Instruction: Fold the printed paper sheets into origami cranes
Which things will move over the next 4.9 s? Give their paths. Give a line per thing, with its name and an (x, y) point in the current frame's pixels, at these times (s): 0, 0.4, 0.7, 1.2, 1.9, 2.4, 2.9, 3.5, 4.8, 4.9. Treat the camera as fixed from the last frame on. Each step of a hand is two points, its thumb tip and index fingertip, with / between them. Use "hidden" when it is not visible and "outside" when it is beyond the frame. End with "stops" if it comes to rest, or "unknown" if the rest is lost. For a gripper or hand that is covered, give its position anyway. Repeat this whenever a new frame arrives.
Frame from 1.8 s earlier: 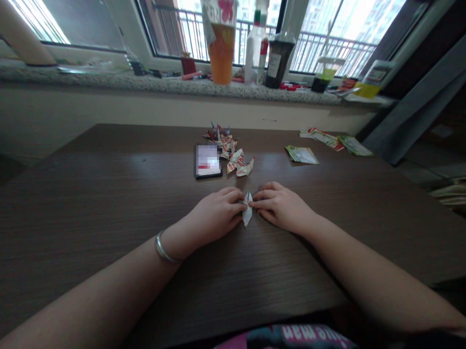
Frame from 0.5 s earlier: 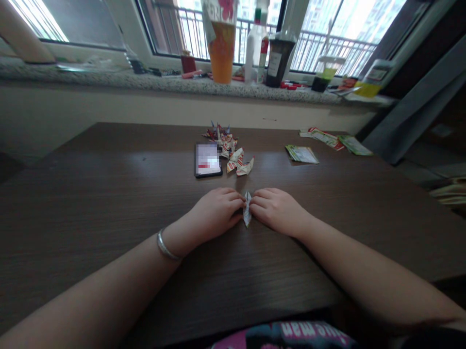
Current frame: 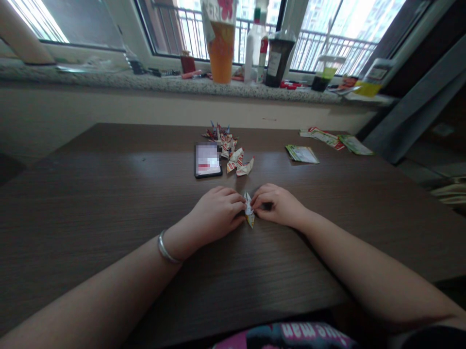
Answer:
left hand: (246, 218)/(247, 210) (247, 212)/(244, 210) (245, 211)/(243, 210) (247, 212)/(245, 211) (243, 213)/(244, 211) (244, 211)/(244, 210) (246, 206)/(243, 207) stops

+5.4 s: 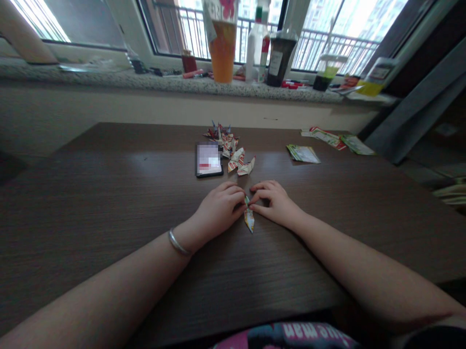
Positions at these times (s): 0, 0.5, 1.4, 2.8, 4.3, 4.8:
folded printed paper: (249, 214) (247, 216) (250, 206) (251, 210) (250, 203) (250, 206)

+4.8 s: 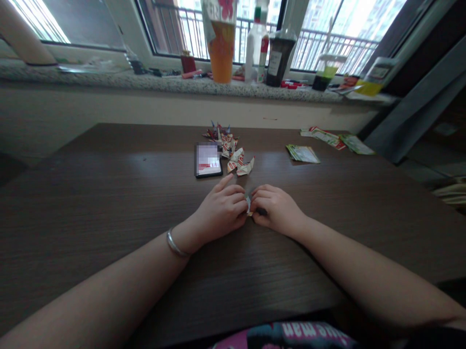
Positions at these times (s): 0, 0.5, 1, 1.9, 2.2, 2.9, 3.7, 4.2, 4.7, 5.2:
left hand: (246, 212)/(245, 212) (245, 210)/(246, 210) (245, 207)/(243, 209) (245, 204)/(241, 204) (246, 204)/(244, 202) (244, 207)/(242, 205) (244, 207)/(247, 204) (242, 211)/(236, 214) (245, 212)/(239, 212) (244, 209)/(244, 207)

